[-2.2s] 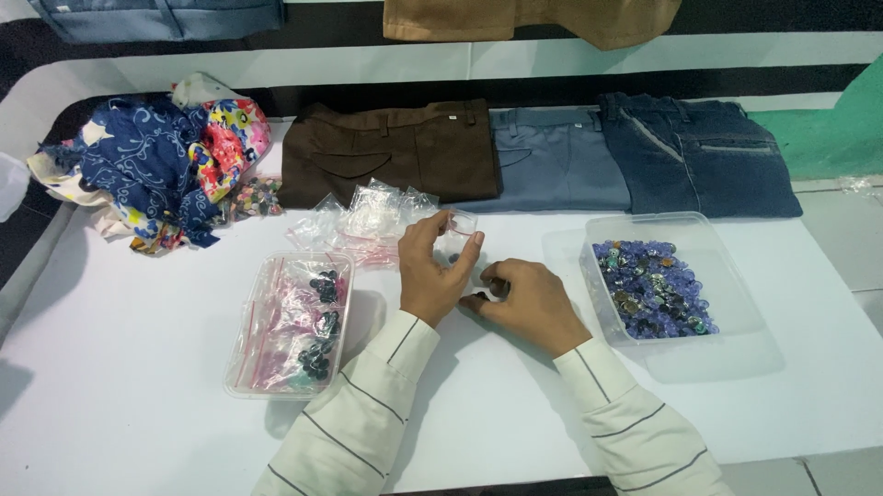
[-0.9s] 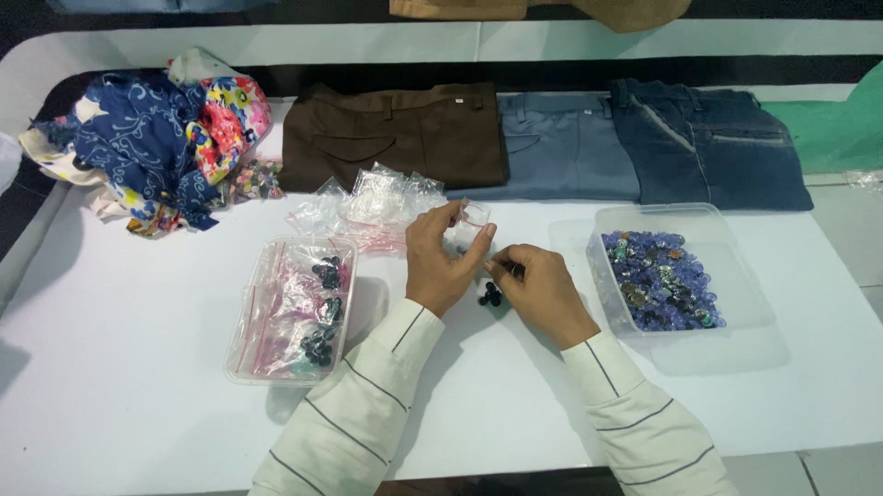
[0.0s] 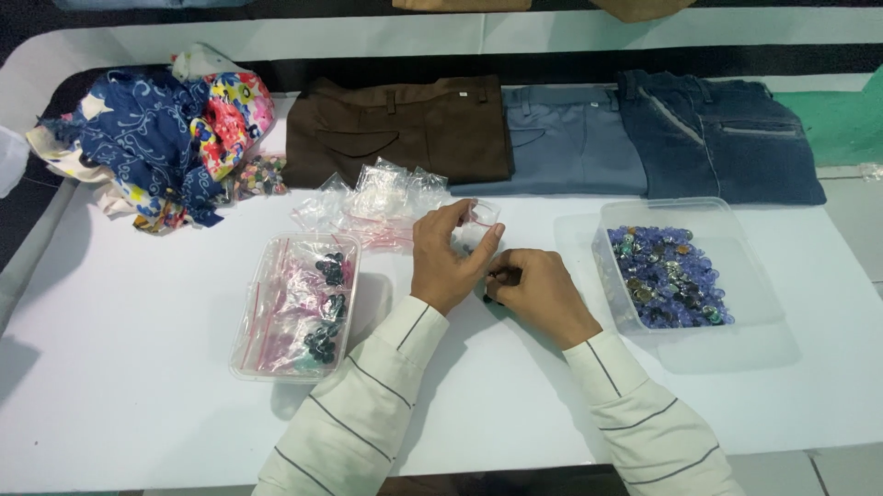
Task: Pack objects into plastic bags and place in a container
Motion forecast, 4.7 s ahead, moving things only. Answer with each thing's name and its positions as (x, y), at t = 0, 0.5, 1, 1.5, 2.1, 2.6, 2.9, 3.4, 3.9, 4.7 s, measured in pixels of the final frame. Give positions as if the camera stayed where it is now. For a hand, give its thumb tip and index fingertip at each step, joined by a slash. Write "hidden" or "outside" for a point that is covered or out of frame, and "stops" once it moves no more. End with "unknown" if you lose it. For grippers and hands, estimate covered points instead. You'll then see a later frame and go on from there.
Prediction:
small clear zip bag: (473, 230) (497, 247) (471, 229) (474, 233) (490, 242) (499, 248) (474, 224) (468, 220) (481, 228) (497, 253)
pinch of black buttons: (493, 278) (538, 219) hidden hidden hidden hidden hidden hidden hidden hidden
pinch of black buttons: hidden hidden hidden (498, 289) (535, 220) (514, 228) hidden hidden hidden hidden
pinch of black buttons: hidden hidden hidden hidden hidden hidden (490, 288) (490, 286) (528, 218) hidden
left hand: (499, 229)/(473, 207) (523, 258)/(502, 223) (495, 226)/(470, 208) (498, 232)/(475, 211) (516, 250)/(495, 221) (529, 262)/(511, 226) (497, 224)/(476, 199) (492, 220)/(470, 194) (509, 232)/(484, 200) (501, 249)/(505, 233)
right hand: (482, 282)/(489, 277) (535, 225)/(539, 218) (498, 284)/(496, 258) (498, 298)/(495, 283) (532, 223)/(528, 213) (515, 231)/(505, 214) (534, 225)/(520, 212) (497, 291)/(478, 283) (526, 222)/(521, 210) (510, 258)/(512, 255)

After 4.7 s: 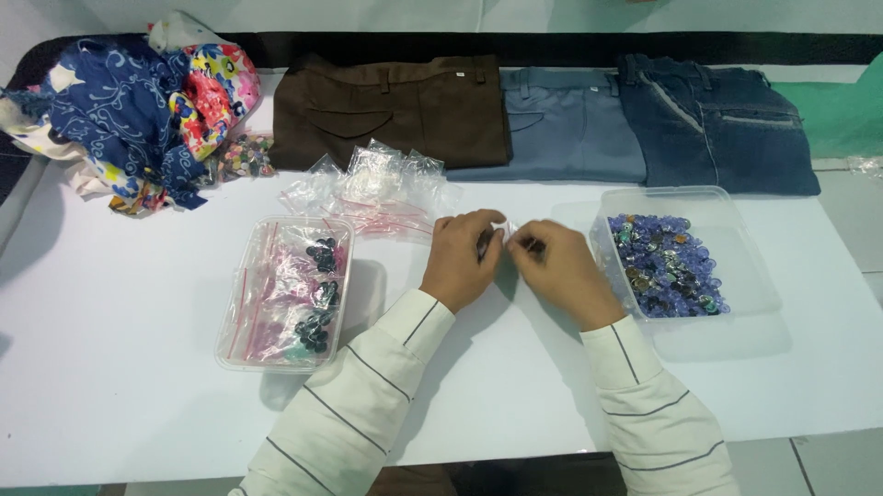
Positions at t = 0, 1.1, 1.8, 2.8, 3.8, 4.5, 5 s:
small clear zip bag: (497, 241) (508, 253) (487, 253) (283, 275) (263, 316) stops
left hand: (499, 236)/(504, 220) (502, 255)/(486, 217) (474, 257)/(464, 223) (288, 268)/(294, 234) (605, 314)/(634, 288) (588, 290)/(616, 264) (589, 293)/(619, 268)
right hand: (509, 247)/(510, 243) (538, 249)/(536, 252) (518, 249)/(527, 251) (297, 270)/(309, 247) (645, 396)/(633, 384) (653, 277)/(628, 271) (653, 319)/(630, 302)

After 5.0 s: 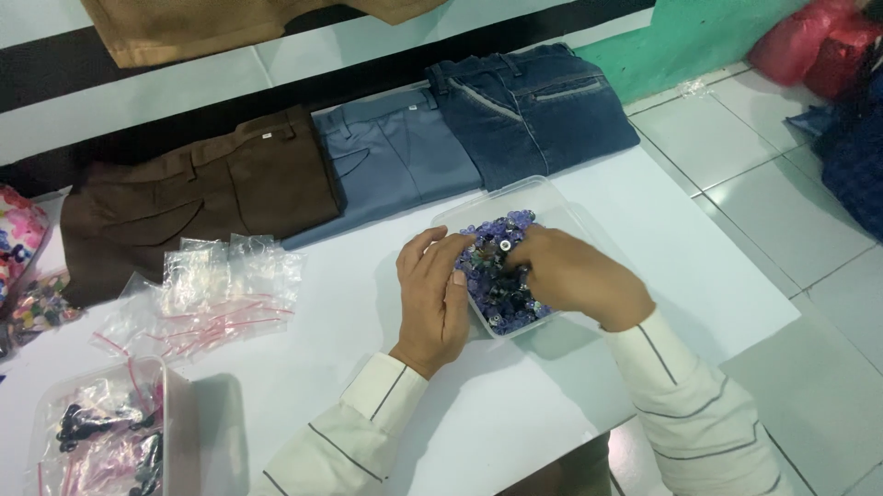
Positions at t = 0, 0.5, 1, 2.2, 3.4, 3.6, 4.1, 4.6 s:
left hand: (453, 272)/(476, 239) (460, 271)/(483, 242) (452, 265)/(476, 236) (454, 264)/(475, 239) (482, 259)/(484, 247) stops
right hand: (532, 272)/(513, 263) (509, 275)/(504, 257) (511, 267)/(492, 253) (519, 238)/(509, 229) (508, 247)/(496, 245) (523, 227)/(511, 224) (535, 236)/(521, 240) (527, 220)/(521, 219)

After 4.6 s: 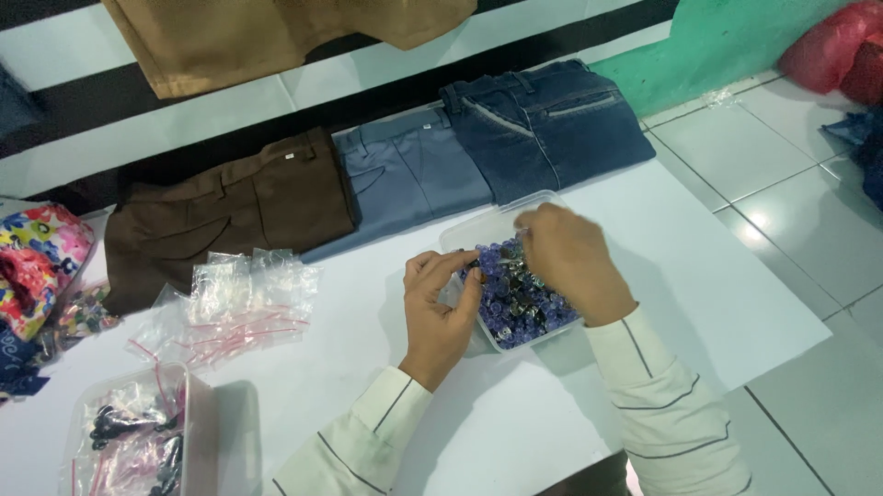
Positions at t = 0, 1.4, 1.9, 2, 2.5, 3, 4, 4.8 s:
pair of dark buttons: (473, 265) (474, 264) (481, 251) (480, 249) (486, 251) (496, 252) (448, 285) (293, 430)
left hand: (474, 270)/(482, 255) (473, 273)/(480, 255) (454, 268)/(465, 247) (454, 267)/(464, 245) (458, 268)/(467, 248) (461, 269)/(468, 249) (459, 273)/(465, 251) (393, 306)/(391, 293)
right hand: (529, 232)/(524, 231) (533, 259)/(522, 239) (530, 276)/(515, 254) (517, 281)/(504, 257) (524, 265)/(510, 249) (510, 294)/(495, 285) (470, 272)/(461, 259) (393, 315)/(388, 304)

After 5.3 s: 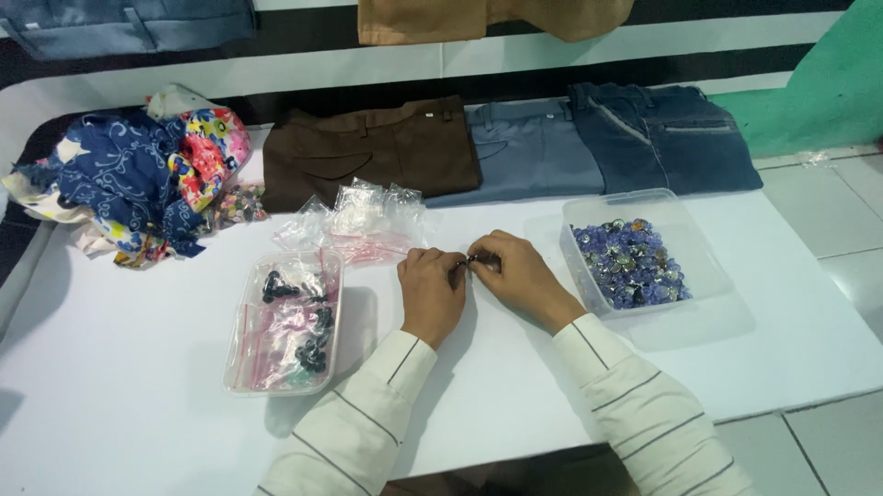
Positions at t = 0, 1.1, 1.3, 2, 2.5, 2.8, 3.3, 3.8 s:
pair of dark buttons: (466, 260) (502, 331) (496, 338) (474, 296) (553, 264) stops
left hand: (457, 271)/(463, 264) (453, 296)/(454, 286) (451, 299)/(454, 287) (449, 295)/(450, 286) (458, 298)/(459, 276) (533, 310)/(543, 290) (545, 313)/(553, 317) (562, 288)/(586, 287)
right hand: (472, 264)/(467, 257) (470, 296)/(467, 284) (470, 291)/(462, 284) (464, 285)/(456, 280) (482, 319)/(471, 297) (600, 341)/(585, 322) (595, 334)/(589, 356) (584, 331)/(583, 353)

